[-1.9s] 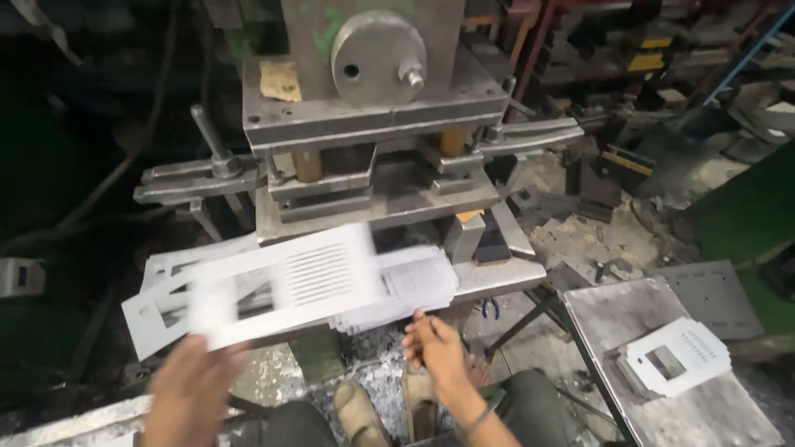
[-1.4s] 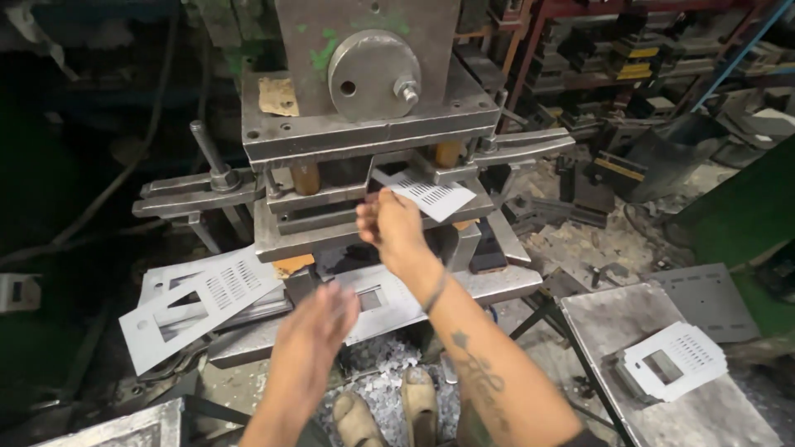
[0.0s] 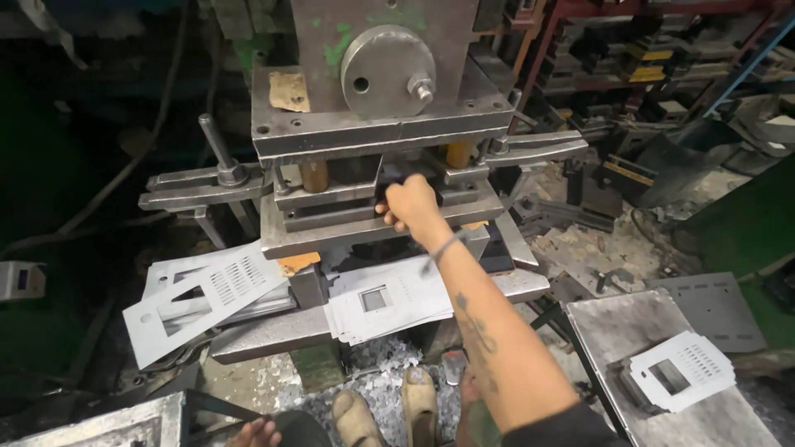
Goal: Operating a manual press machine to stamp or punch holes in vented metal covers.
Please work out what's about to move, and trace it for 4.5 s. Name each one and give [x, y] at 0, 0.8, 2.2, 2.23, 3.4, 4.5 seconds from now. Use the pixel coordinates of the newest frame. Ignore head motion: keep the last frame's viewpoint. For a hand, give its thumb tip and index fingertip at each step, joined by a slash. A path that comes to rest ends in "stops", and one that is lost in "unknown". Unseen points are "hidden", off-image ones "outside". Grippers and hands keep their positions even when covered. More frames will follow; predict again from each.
vented metal cover plate: [400, 173] [399, 169] [384, 292] stops
vented metal cover plate: [207, 300] [218, 294] [399, 195] [400, 191] [394, 172] [396, 177]
vented metal cover plate: hidden hidden [224, 272] [224, 272] [209, 286] [199, 305]
left hand: [246, 421]/[265, 413] [130, 363]/[169, 362] [331, 215]/[345, 222] [332, 215]/[346, 222] [163, 329]/[163, 346] [145, 374]/[157, 373]
right hand: [397, 196]/[382, 201] [395, 192]/[384, 188] [406, 229]/[391, 227] [404, 220]/[389, 221] [393, 192]/[384, 192] [394, 194]/[381, 189]

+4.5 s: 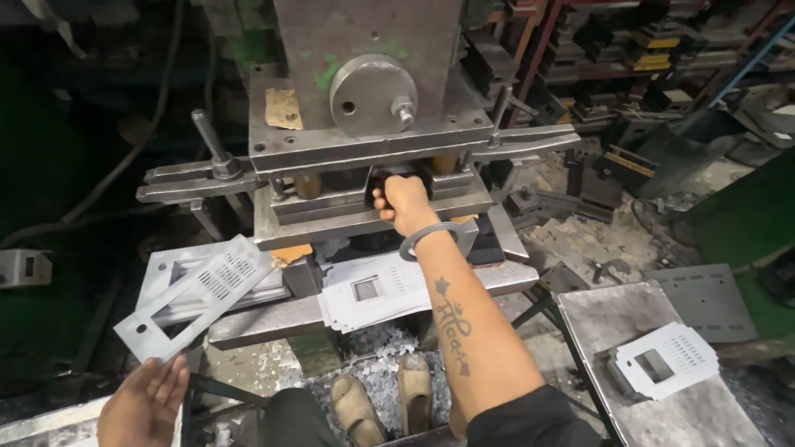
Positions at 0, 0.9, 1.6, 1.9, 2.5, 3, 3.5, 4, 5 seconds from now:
vented metal cover plate: [393, 174] [383, 290] [383, 290] [383, 290] [383, 290] [383, 290] [383, 290] [383, 290] hidden
vented metal cover plate: [196, 300] [378, 238] [424, 202] [396, 191] [399, 169] [398, 169] [398, 168] [395, 167] [381, 290]
vented metal cover plate: hidden [214, 276] [214, 276] [214, 276] [214, 276] [214, 276] [217, 273] [192, 327] [379, 222]
left hand: [144, 368]/[156, 367] [301, 281]/[316, 268] [238, 273]/[231, 266] [256, 334]/[226, 271] [250, 331]/[224, 267] [243, 323]/[226, 266] [191, 312]/[203, 290] [198, 383]/[196, 361] [298, 297]/[267, 245]
right hand: [391, 190]/[378, 185] [405, 300]/[396, 293] [404, 203]/[391, 210] [408, 191]/[397, 200] [405, 188]/[390, 187] [392, 190]/[383, 188] [397, 190]/[385, 187] [400, 185]/[388, 176] [396, 225]/[389, 227]

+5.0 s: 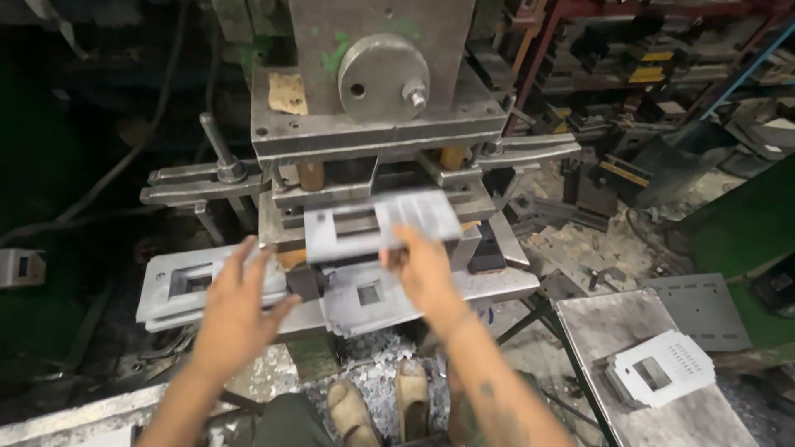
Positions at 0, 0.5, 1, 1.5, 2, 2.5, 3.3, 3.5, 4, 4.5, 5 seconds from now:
vented metal cover plate: [381, 223] [401, 168] [398, 171] [400, 172] [379, 208] [380, 290] stops
vented metal cover plate: [205, 279] [205, 279] [205, 279] [205, 279] [206, 284] [253, 318] [399, 180] [399, 180] [401, 170] [399, 170] [396, 177]
vented metal cover plate: hidden hidden hidden hidden hidden [211, 273] [211, 273] [211, 273] [211, 273] [211, 273] [211, 292]
left hand: [298, 297]/[269, 245] [258, 331]/[227, 269] [261, 330]/[223, 271] [255, 323]/[224, 268] [220, 315]/[220, 286] [229, 345]/[240, 320] [273, 326]/[230, 269] [271, 329]/[234, 273] [269, 329]/[233, 274] [262, 323]/[232, 272] [238, 319]/[234, 288]
right hand: [397, 228]/[391, 230] [398, 184]/[386, 186] [396, 182]/[386, 187] [400, 192]/[389, 186] [404, 217]/[401, 225] [356, 356]/[350, 341] [412, 224]/[402, 223] [394, 204]/[382, 210] [397, 195]/[389, 184] [392, 183]/[385, 183] [399, 197]/[388, 188]

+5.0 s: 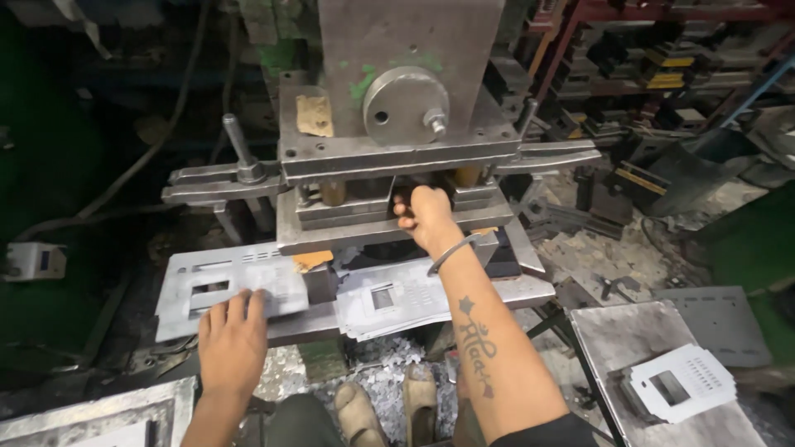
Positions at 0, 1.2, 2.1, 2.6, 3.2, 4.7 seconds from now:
vented metal cover plate: [415, 181] hidden [397, 293] [397, 293] [397, 293] hidden
vented metal cover plate: [232, 293] [378, 283] [417, 171] [416, 172] [413, 178] [401, 291]
vented metal cover plate: hidden [229, 275] [229, 275] [229, 275] [229, 299] [223, 295]
left hand: [258, 319]/[255, 289] [353, 340]/[369, 293] [292, 319]/[259, 266] [291, 319]/[259, 266] [255, 325]/[258, 293] [213, 330]/[206, 298]
right hand: [418, 202]/[407, 193] [439, 298]/[430, 293] [412, 195]/[403, 200] [415, 191]/[409, 191] [417, 198]/[410, 190] [419, 365]/[411, 379]

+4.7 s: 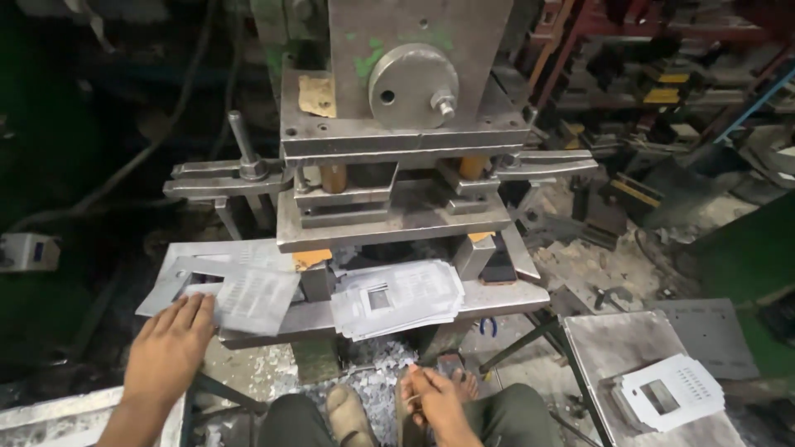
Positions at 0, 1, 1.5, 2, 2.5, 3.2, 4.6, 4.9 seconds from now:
vented metal cover plate: [221, 293] [221, 266] [220, 279] [373, 328] [429, 187] [420, 174] [400, 287] [400, 287]
vented metal cover plate: [224, 255] [224, 255] [224, 255] [224, 255] [224, 255] [224, 255] [238, 305] [333, 308]
left hand: [209, 328]/[204, 295] [203, 307]/[186, 292] [203, 314]/[182, 318] [327, 392]/[322, 358] [292, 334]/[249, 265] [292, 334]/[247, 268] [224, 333]/[248, 300] [305, 350]/[338, 309]
right hand: [415, 370]/[406, 384] [418, 391]/[409, 404] [404, 394]/[395, 403] [370, 357]/[367, 353] [421, 222]/[416, 215] [414, 199]/[403, 195] [383, 345]/[368, 342] [370, 317]/[357, 313]

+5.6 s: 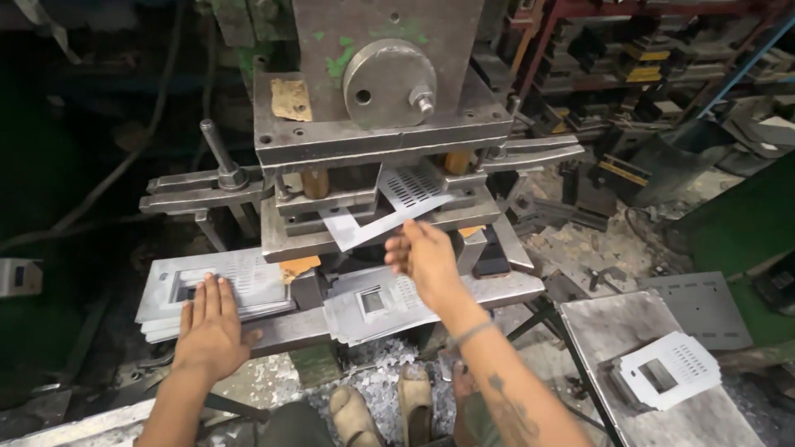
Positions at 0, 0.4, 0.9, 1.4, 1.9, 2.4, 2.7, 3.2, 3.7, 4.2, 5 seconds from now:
vented metal cover plate: [391, 202] [388, 199] [397, 179] [399, 178] [397, 181] [388, 241] [384, 305] stops
vented metal cover plate: [214, 282] [214, 282] [214, 282] [214, 282] [212, 310] [201, 332] [186, 325] [371, 268] [402, 191] [403, 176] [402, 179]
left hand: [254, 334]/[218, 282] [256, 336]/[218, 285] [257, 335]/[217, 285] [250, 329]/[218, 283] [218, 343]/[221, 305] [220, 370]/[193, 365] [209, 368]/[186, 344] [324, 376]/[286, 299] [259, 331]/[224, 279] [255, 332]/[224, 277] [199, 324]/[203, 294]
right hand: [408, 223]/[397, 230] [400, 206]/[399, 203] [403, 197]/[395, 192] [400, 197]/[396, 196] [399, 199]/[390, 197] [418, 262]/[410, 263] [408, 330]/[397, 341] [407, 291]/[405, 285] [392, 217]/[384, 217] [401, 202]/[394, 200] [396, 197]/[387, 198]

